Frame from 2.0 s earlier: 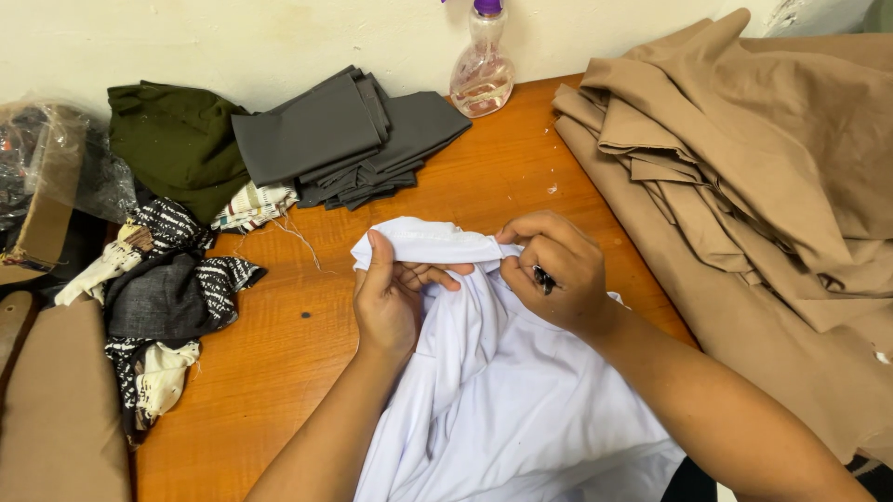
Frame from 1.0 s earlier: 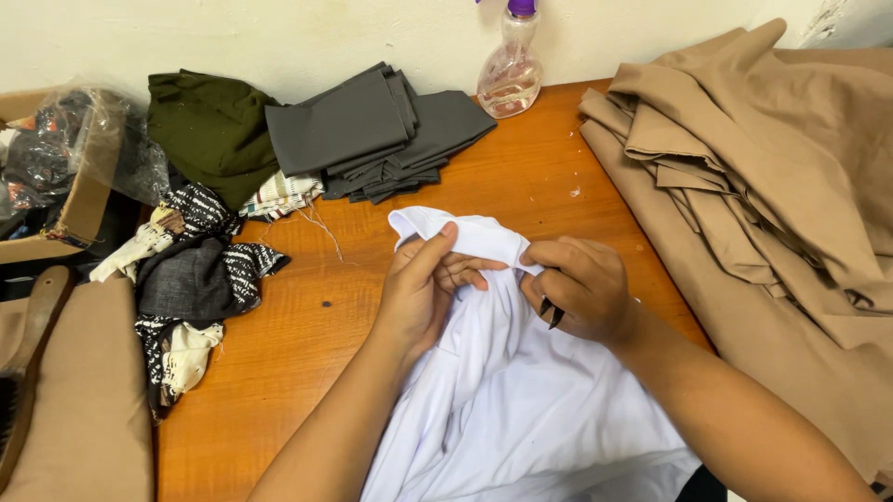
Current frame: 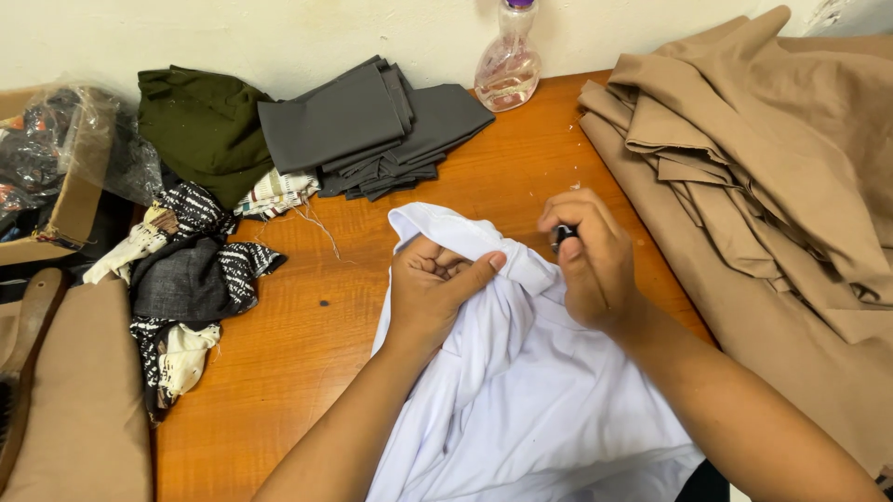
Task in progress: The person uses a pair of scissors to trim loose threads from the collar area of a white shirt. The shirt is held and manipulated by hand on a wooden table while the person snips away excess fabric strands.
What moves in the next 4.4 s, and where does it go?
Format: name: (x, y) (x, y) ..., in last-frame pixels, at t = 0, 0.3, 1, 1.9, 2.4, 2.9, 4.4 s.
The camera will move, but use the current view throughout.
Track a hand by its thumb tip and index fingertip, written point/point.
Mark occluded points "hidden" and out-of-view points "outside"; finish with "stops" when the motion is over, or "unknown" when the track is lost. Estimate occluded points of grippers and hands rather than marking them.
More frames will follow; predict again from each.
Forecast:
white shirt: (519, 376) (519, 377) (520, 379) (518, 378) (520, 380) (521, 379) (510, 355)
small black thread scissors: (564, 237) (539, 251) (544, 257) (545, 256) (548, 257) (546, 254) (551, 249)
left hand: (502, 254)/(485, 240) (503, 254)/(485, 239) (506, 256)/(490, 239) (505, 257)/(492, 240) (504, 255)/(489, 240) (501, 261)/(483, 250) (493, 250)/(472, 226)
right hand: (575, 242)/(546, 229) (524, 255)/(517, 232) (517, 244)/(520, 253) (517, 241)/(523, 259) (519, 239)/(526, 261) (518, 238)/(524, 261) (524, 229)/(528, 251)

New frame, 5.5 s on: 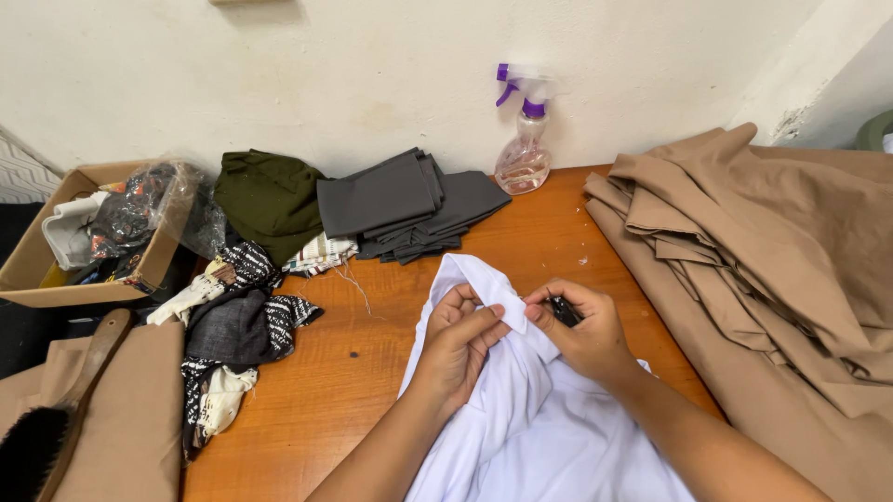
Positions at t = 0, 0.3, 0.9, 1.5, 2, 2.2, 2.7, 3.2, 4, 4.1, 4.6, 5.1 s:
small black thread scissors: (562, 310) (559, 315) (575, 320) (563, 349) (550, 363) (552, 354) (555, 345) (553, 319) (546, 320) stops
left hand: (501, 305)/(491, 294) (492, 287)/(518, 318) (474, 281)/(504, 295) (490, 297)/(502, 314) (473, 276)/(504, 316) (468, 278)/(502, 305) (512, 310)/(505, 307) (528, 315)/(515, 305) (545, 327)/(529, 314) stops
right hand: (525, 303)/(526, 304) (519, 314)/(523, 317) (519, 329)/(541, 299) (533, 314)/(534, 326) (526, 332)/(530, 340) (531, 322)/(541, 334) (511, 352)/(531, 328) (569, 297)/(555, 315) (561, 299)/(574, 334) stops

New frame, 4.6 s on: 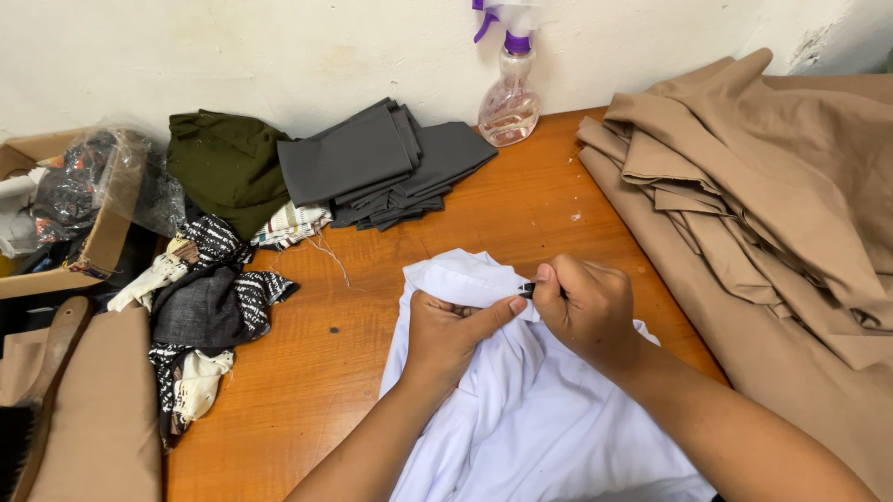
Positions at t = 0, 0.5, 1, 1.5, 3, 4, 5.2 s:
small black thread scissors: (532, 290) (531, 290) (532, 286) (529, 283) (543, 275) (638, 223) (550, 282)
left hand: (530, 295)/(511, 282) (533, 297)/(513, 285) (520, 297)/(508, 290) (523, 294)/(508, 286) (508, 283)/(502, 281) (498, 277)/(497, 285) (501, 276)/(496, 276)
right hand: (547, 261)/(566, 301) (546, 260)/(566, 304) (553, 257)/(565, 300) (549, 257)/(564, 299) (554, 257)/(544, 278) (618, 200)/(629, 166) (516, 279)/(510, 278)

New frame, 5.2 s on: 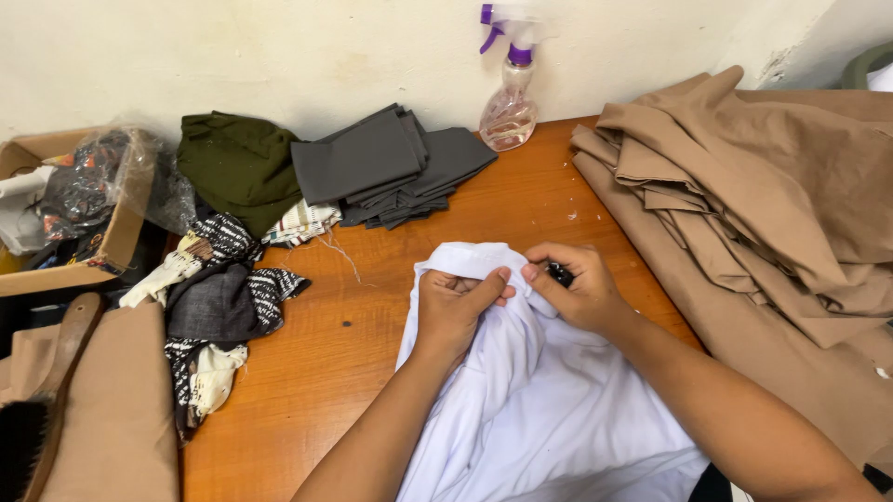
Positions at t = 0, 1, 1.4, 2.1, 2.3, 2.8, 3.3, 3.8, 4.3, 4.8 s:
small black thread scissors: (557, 273) (563, 270) (562, 267) (558, 271) (558, 271) (548, 273) (538, 275) stops
left hand: (512, 267)/(507, 269) (517, 272)/(509, 275) (538, 284)/(527, 272) (520, 273)/(505, 262) (524, 273)/(508, 265) (524, 280)/(499, 266) (525, 292)/(503, 275) stops
right hand: (525, 270)/(519, 270) (530, 264)/(526, 274) (529, 260)/(525, 273) (551, 259)/(540, 265) (548, 258)/(543, 275) (558, 263)/(541, 280) (549, 262)/(546, 290) (548, 262)/(548, 291) stops

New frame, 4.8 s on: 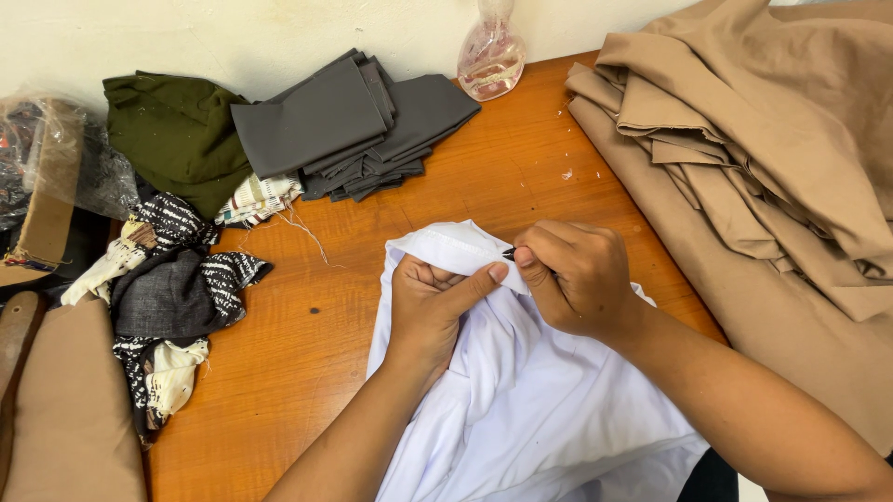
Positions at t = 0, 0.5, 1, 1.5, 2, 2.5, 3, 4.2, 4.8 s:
left hand: (502, 272)/(479, 253) (505, 268)/(480, 251) (507, 265)/(483, 253) (506, 265)/(481, 251) (499, 255)/(476, 250) (490, 251)/(461, 239) (497, 253)/(467, 241) (493, 266)/(472, 253) (496, 271)/(475, 258)

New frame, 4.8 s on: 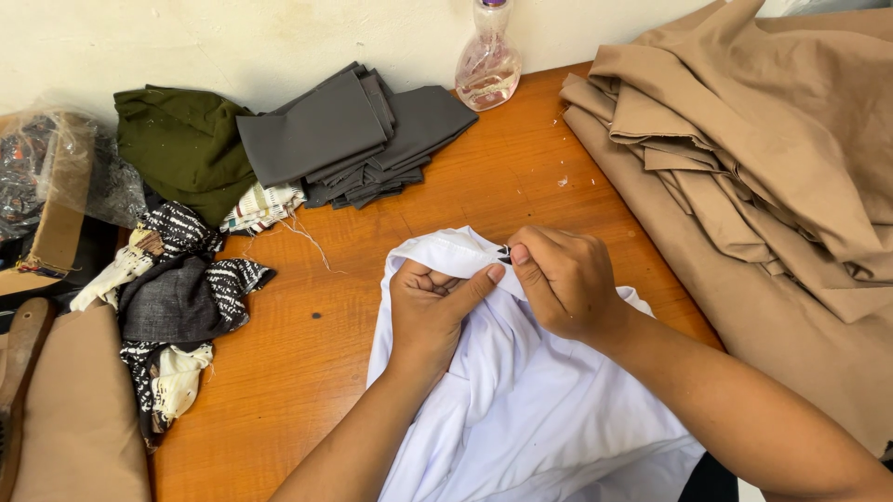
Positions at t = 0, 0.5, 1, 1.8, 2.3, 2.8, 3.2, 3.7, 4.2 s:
white shirt: (515, 386) (516, 386) (517, 386) (522, 378) (524, 367) (523, 376) (522, 376) (524, 372) (524, 379)
small black thread scissors: (507, 254) (504, 257) (530, 236) (558, 214) (553, 236) (547, 238) (540, 242) (553, 240) (537, 260)
left hand: (493, 274)/(473, 262) (499, 270)/(477, 260) (505, 266)/(473, 254) (499, 269)/(462, 245) (484, 260)/(468, 237) (476, 256)/(466, 255) (488, 255)/(471, 252) (484, 260)/(468, 241) (490, 259)/(459, 246)
right hand: (520, 235)/(527, 274) (514, 241)/(528, 273) (547, 221)/(526, 252) (528, 205)/(521, 222) (513, 225)/(520, 238) (511, 223)/(511, 247) (507, 231)/(507, 249) (524, 237)/(519, 236) (520, 250)/(514, 250)

